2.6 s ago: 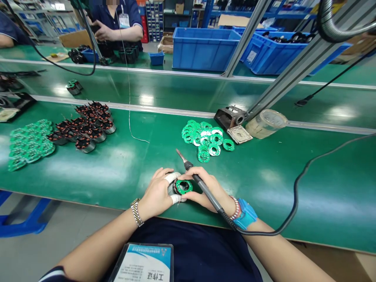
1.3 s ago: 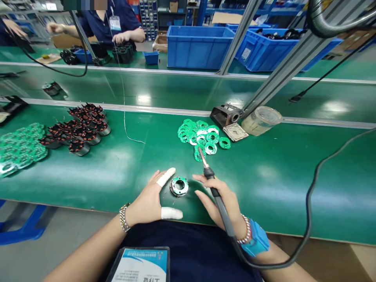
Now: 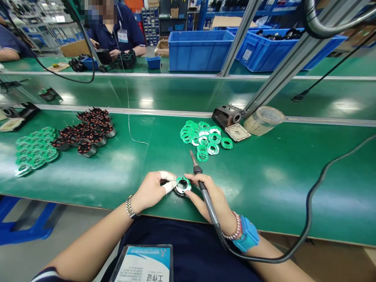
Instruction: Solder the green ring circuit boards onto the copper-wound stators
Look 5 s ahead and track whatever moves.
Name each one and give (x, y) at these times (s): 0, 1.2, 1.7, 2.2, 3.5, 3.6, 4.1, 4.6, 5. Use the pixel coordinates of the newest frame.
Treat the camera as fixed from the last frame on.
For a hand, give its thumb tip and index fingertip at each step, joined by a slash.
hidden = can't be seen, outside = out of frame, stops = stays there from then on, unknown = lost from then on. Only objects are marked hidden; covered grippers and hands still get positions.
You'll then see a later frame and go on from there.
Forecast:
soldering iron: (205, 194) (205, 184) (191, 189) (227, 210) (202, 192) (203, 192) (202, 195) (203, 196) (228, 213)
left hand: (177, 183)/(180, 186) (178, 179)/(175, 175) (181, 180)/(177, 184) (181, 184)/(176, 187) (177, 182)/(176, 185) (175, 190)/(178, 188) (182, 190)/(176, 193) (181, 187)/(176, 194) (180, 187)/(175, 193)
right hand: (188, 189)/(190, 178) (189, 180)/(188, 172) (183, 179)/(178, 172) (210, 200)/(203, 190) (189, 195)/(183, 181) (188, 194)/(182, 180) (187, 193)/(183, 184) (190, 193)/(185, 190) (210, 203)/(201, 197)

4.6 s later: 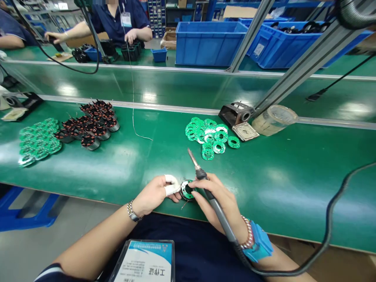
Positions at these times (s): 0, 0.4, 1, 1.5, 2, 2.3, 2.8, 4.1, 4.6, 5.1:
soldering iron: (210, 196) (238, 215) (236, 216) (240, 220) (206, 193) (205, 191) (206, 198) (235, 225) (237, 229) (294, 170)
left hand: (186, 185)/(180, 191) (185, 185)/(180, 191) (184, 186)/(180, 190) (184, 186)/(179, 190) (185, 185)/(181, 189) (178, 195)/(181, 192) (186, 191)/(179, 194) (182, 187)/(178, 190) stops
right hand: (196, 192)/(191, 188) (218, 203)/(209, 197) (215, 203)/(206, 200) (220, 208)/(209, 204) (195, 194)/(186, 182) (194, 194)/(185, 181) (188, 196)/(190, 183) (214, 210)/(204, 206) (218, 214)/(204, 210) (266, 156)/(262, 149)

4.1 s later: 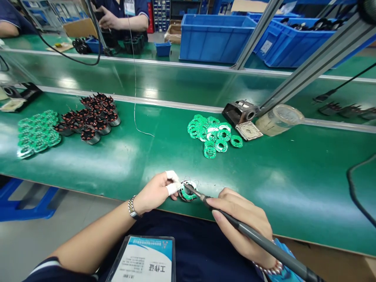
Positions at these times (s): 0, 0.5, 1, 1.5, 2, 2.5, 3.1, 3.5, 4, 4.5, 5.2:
soldering iron: (238, 225) (240, 229) (300, 171) (245, 186) (209, 198) (205, 197) (205, 198) (204, 196) (213, 195) (213, 196) (216, 190)
copper-wound stator: (187, 192) (187, 192) (189, 192) (189, 193) (188, 190) (188, 188) (188, 188) (189, 186) (194, 188) stops
green ring circuit board: (188, 190) (188, 190) (190, 190) (189, 190) (189, 188) (189, 186) (189, 186) (190, 184) (196, 185) stops
left hand: (183, 185)/(179, 187) (183, 185)/(178, 187) (184, 184)/(178, 188) (182, 188)/(177, 189) (180, 189)/(177, 192) (179, 187)/(177, 192) (174, 190)/(179, 187) (175, 194)/(184, 181) (179, 193)/(185, 181) (183, 185)/(184, 184) (180, 193)/(185, 183)
right hand: (217, 209)/(206, 205) (220, 213)/(207, 209) (272, 156)/(268, 149) (220, 178)/(221, 168) (191, 195)/(194, 185) (190, 194)/(190, 182) (189, 194)/(190, 183) (189, 191)/(189, 182) (197, 192)/(199, 181) (195, 193)/(197, 183) (196, 192)/(200, 178)

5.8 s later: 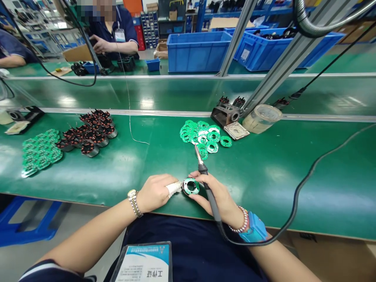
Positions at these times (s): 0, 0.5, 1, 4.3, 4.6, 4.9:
soldering iron: (209, 191) (205, 194) (252, 154) hidden hidden (263, 152)
copper-wound stator: (190, 187) (189, 186) (175, 159) hidden hidden (164, 119)
green ring circuit board: (191, 186) (190, 184) (176, 156) hidden hidden (164, 115)
bunch of copper-wound stators: hidden hidden hidden (208, 105) (205, 101) (150, 128)
left hand: (176, 186)/(181, 186) (178, 195)/(188, 182) (179, 163)/(178, 142) (207, 102)/(214, 103) (204, 97)/(211, 97) (145, 124)/(162, 123)
right hand: (193, 192)/(194, 182) (191, 190)/(191, 180) (234, 147)/(239, 139) unknown

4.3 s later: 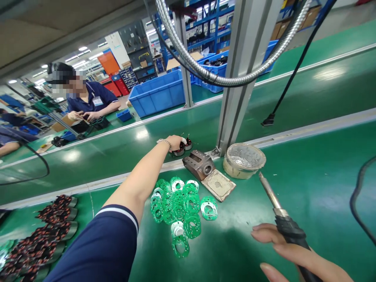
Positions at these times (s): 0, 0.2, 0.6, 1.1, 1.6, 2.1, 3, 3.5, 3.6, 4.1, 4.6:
soldering iron: hidden hidden (250, 274) (180, 249) outside outside outside outside outside outside outside
bunch of copper-wound stators: (181, 147) (175, 147) (96, 232) outside outside stops
left hand: (177, 147)/(186, 144) (170, 146)/(179, 141) (75, 246)/(105, 228) outside/(53, 274) outside outside outside outside outside outside outside

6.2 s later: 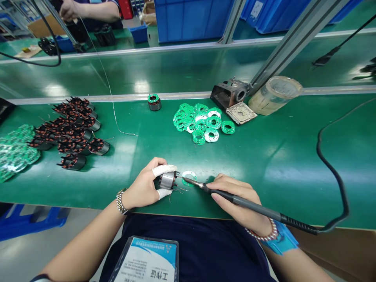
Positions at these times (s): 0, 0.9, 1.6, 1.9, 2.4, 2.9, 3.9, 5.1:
soldering iron: (231, 197) (253, 190) (230, 190) (225, 192) (221, 187) (198, 184) (190, 188) (196, 185)
green ring circuit board: (189, 179) (189, 179) (189, 179) (199, 184) (198, 177) (178, 184) (178, 186) (176, 183)
left hand: (170, 189)/(176, 169) (169, 188)/(177, 170) (171, 187)/(171, 166) (177, 194)/(176, 171) (180, 194)/(177, 172) (180, 193)/(178, 172) (178, 195)/(178, 173) (176, 193)/(175, 168)
right hand: (213, 190)/(206, 189) (233, 179)/(227, 174) (215, 177)/(210, 172) (201, 178)/(200, 173) (195, 182)/(201, 167) (174, 196)/(178, 174) (176, 193)/(169, 180) (179, 191)/(179, 176)

